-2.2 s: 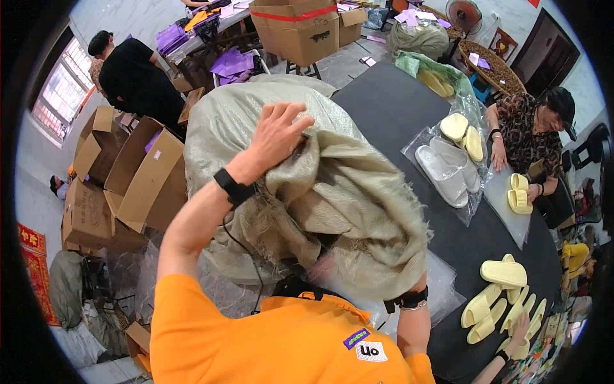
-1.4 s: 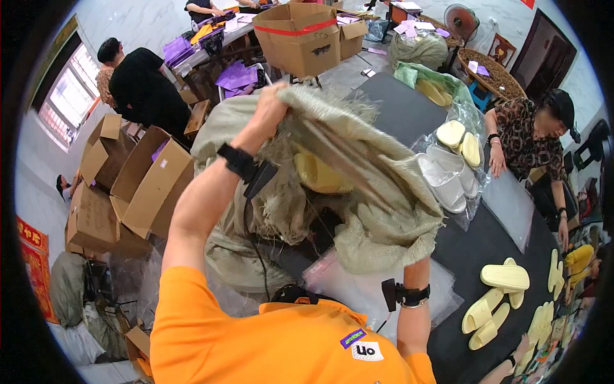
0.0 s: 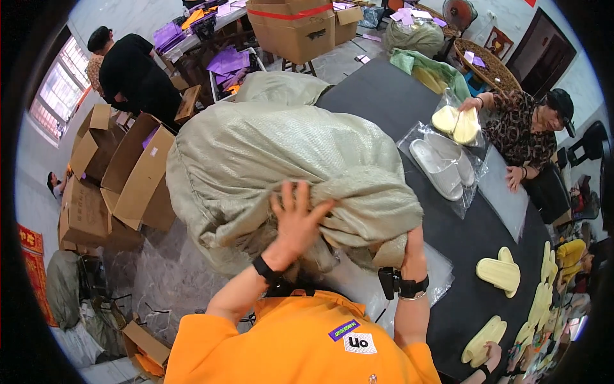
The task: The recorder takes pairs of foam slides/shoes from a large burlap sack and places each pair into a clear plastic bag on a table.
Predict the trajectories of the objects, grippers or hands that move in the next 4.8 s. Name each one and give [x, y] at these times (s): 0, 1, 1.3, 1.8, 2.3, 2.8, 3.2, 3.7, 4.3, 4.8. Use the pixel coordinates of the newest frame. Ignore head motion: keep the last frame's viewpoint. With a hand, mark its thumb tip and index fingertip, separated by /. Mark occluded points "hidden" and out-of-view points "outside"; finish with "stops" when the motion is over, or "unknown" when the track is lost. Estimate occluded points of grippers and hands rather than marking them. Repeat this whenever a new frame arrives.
large gray-green woven sack: [288, 178] [345, 93] [369, 162] [342, 157] [320, 142] [319, 134] [323, 145] [318, 144] [315, 140] [305, 137]
pair of yellow foam slides: [320, 162] [320, 162] [320, 162] [320, 162] [401, 185] [380, 200] [365, 209] [365, 209] [375, 208] [372, 201]
clear plastic bag with small label: hidden hidden hidden [407, 204] [393, 194] [378, 206] [369, 208] [369, 208] [379, 207] [375, 202]
left hand: [312, 220]/[325, 201] [282, 50]/[291, 49] [421, 129]/[426, 134] [368, 79]/[370, 82] [348, 85]/[352, 76] [383, 122]/[409, 120] [370, 105]/[389, 88] [360, 105]/[379, 105] [327, 193]/[349, 191] [289, 157]/[309, 158]
right hand: [406, 207]/[393, 197] [416, 217]/[430, 199] [449, 231]/[462, 226] [439, 210]/[453, 207] [412, 200]/[395, 195] [404, 196]/[393, 195] [391, 211]/[392, 198] [412, 202]/[414, 202] [415, 188]/[406, 184] [401, 228]/[400, 222]

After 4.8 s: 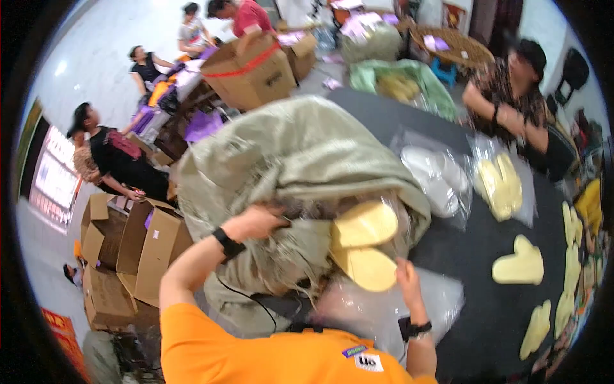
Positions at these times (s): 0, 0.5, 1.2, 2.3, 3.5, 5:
pair of yellow foam slides: [365, 246] [365, 253] [377, 292] [399, 312] [395, 309] [361, 293]
clear plastic bag with small label: [368, 246] [370, 251] [372, 288] [395, 307] [386, 304] [391, 306]
left hand: [269, 226]/[289, 222] [332, 259]/[345, 242] [337, 279]/[355, 272] [358, 301]/[362, 295] [369, 296]/[377, 284] [359, 296]/[361, 283]
right hand: [400, 267]/[400, 258] [378, 274]/[386, 253] [406, 312]/[407, 307] [437, 325]/[437, 325] [443, 302]/[435, 298] [440, 336]/[449, 329]

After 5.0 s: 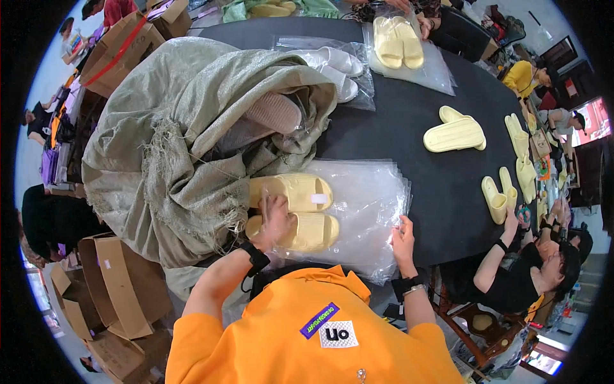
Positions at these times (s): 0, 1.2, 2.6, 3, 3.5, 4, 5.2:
pair of yellow foam slides: [293, 212] [301, 181] [377, 237] [483, 187] [477, 188] stops
clear plastic bag with small label: [331, 213] [330, 212] [335, 200] [331, 206] stops
left hand: [292, 216]/[287, 202] [296, 184]/[292, 177] [309, 225]/[312, 218] [268, 212]/[268, 207] [256, 215]/[266, 195] [240, 177]/[245, 163] [263, 197]/[258, 188]
right hand: [399, 226]/[405, 215] [373, 246]/[370, 240] [404, 250]/[404, 235] [492, 221]/[505, 221] [380, 219]/[398, 204] [377, 226]/[396, 206] [354, 233]/[361, 210]

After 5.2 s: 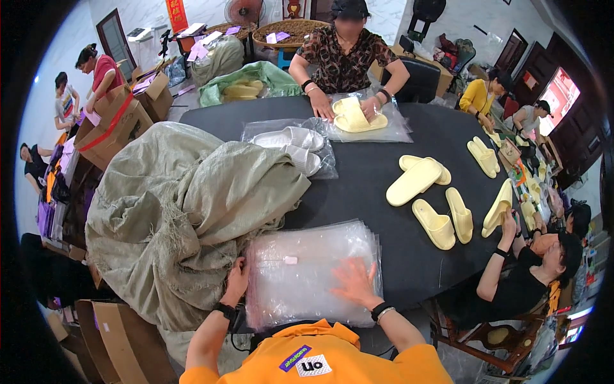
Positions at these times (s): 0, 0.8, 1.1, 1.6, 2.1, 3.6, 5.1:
left hand: [249, 266]/[244, 259] [261, 274]/[245, 264] [259, 279]/[242, 267] [260, 285]/[237, 272] [259, 290]/[240, 278] [289, 333]/[299, 316] [226, 259]/[226, 255]
right hand: [336, 288]/[340, 267] [356, 240]/[362, 230] [359, 244]/[369, 232] [362, 300]/[382, 280] [357, 296]/[374, 274] [339, 327]/[335, 305] [340, 282]/[339, 266]

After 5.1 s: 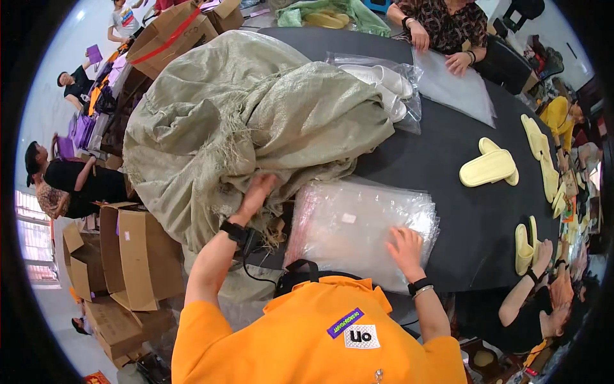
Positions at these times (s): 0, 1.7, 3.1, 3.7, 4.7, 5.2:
left hand: [280, 187]/[281, 183] [266, 141]/[272, 145] [270, 166]/[264, 150] [155, 175]/[142, 147] [198, 101]/[193, 94] [252, 126]/[269, 94]
right hand: [389, 245]/[395, 229] [381, 259]/[385, 244] [304, 204]/[301, 189] [297, 183]/[303, 164] [343, 149]/[351, 135] [377, 166]/[381, 154]

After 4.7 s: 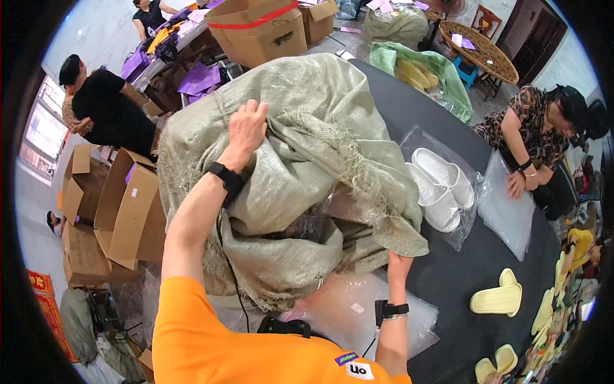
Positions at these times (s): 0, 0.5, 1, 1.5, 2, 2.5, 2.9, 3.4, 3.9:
large gray-green woven sack: [288, 178] [299, 179] [293, 191] stops
left hand: [265, 123]/[262, 112] [313, 184]/[346, 161] [291, 204]/[319, 172] [138, 148]/[141, 135] [146, 218]/[148, 215] [258, 327]/[261, 322] [252, 323]/[254, 317] [260, 317]/[264, 311] [265, 325]/[270, 318]
right hand: [389, 243]/[401, 230] [411, 274]/[419, 261] outside unknown

